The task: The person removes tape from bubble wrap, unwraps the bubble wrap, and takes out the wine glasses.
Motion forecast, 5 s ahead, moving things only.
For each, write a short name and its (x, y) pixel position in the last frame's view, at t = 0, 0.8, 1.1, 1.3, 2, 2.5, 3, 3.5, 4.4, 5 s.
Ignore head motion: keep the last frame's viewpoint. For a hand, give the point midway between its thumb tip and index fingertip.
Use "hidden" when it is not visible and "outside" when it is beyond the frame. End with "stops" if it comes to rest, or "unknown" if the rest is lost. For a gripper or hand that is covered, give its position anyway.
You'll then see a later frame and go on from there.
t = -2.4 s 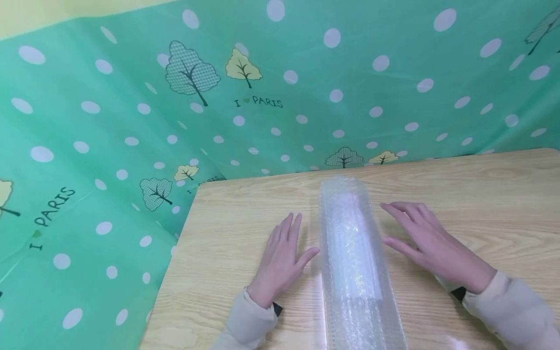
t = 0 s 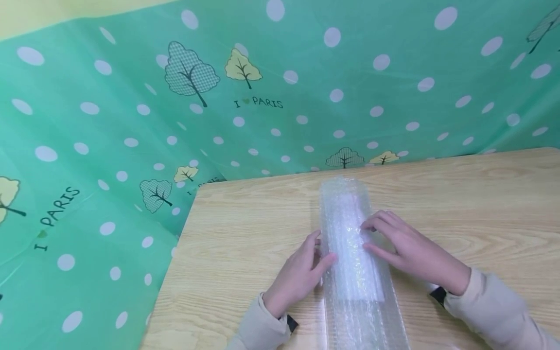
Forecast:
left hand: (325, 241) (326, 242) (325, 242) (325, 242) (325, 243) (325, 243) (325, 242) (325, 242) (321, 238) (343, 229)
right hand: (363, 240) (366, 238) (368, 237) (369, 238) (370, 238) (373, 234) (372, 234) (373, 233) (369, 230) (368, 230)

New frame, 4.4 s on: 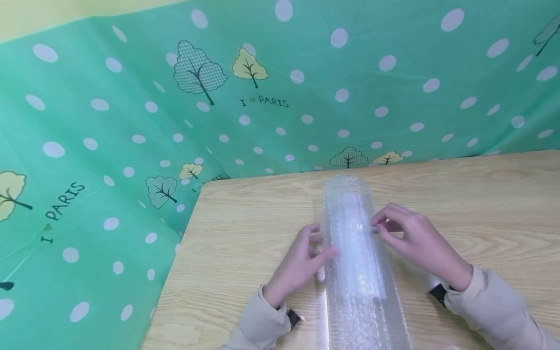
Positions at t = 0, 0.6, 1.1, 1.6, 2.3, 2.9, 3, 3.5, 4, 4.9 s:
left hand: (325, 236) (347, 227) (351, 232) (349, 238) (346, 237) (344, 236) (344, 236) (338, 237) (331, 236) (324, 236)
right hand: (373, 229) (372, 229) (372, 228) (371, 227) (366, 230) (359, 237) (360, 237) (364, 236) (363, 238) (368, 237)

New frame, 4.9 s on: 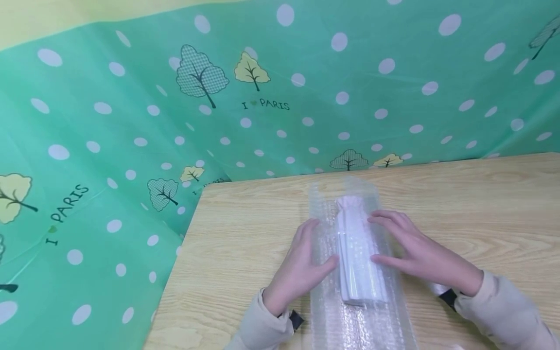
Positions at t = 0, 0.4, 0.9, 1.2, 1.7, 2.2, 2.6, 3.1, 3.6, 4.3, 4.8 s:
left hand: (325, 238) (322, 239) (317, 239) (317, 238) (313, 239) (305, 242) (303, 245) (297, 246) (295, 246) (293, 245) (287, 245)
right hand: (370, 238) (372, 240) (378, 239) (382, 239) (389, 241) (398, 243) (405, 245) (411, 244) (417, 238) (419, 230) (427, 233)

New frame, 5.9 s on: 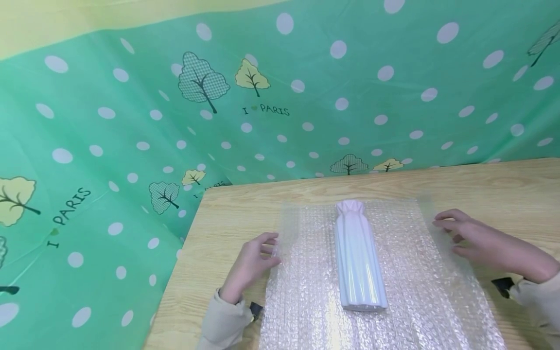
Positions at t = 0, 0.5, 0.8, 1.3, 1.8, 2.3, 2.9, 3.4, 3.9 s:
left hand: (276, 249) (273, 251) (272, 251) (268, 249) (266, 245) (274, 240) (286, 230) (298, 226) (304, 226)
right hand: (442, 239) (449, 240) (445, 240) (441, 235) (437, 230) (420, 226) (401, 226) (395, 221) (386, 220)

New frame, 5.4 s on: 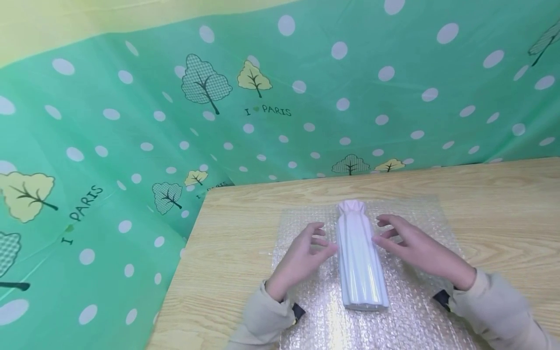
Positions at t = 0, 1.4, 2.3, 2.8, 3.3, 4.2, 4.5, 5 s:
white ribbed vase: (360, 256) (360, 255) (359, 256) (359, 254) (358, 251) (357, 245) (356, 243) (355, 239)
left hand: (329, 235) (345, 241) (344, 242) (344, 241) (344, 239) (342, 236) stops
right hand: (374, 228) (365, 233) (364, 233) (365, 231) (367, 229) (367, 224) stops

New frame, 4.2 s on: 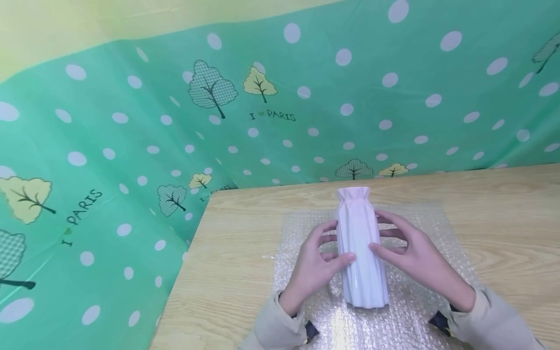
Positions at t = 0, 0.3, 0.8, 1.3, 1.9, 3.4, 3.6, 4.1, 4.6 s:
white ribbed vase: (361, 249) (360, 248) (359, 243) (359, 241) (358, 238) stops

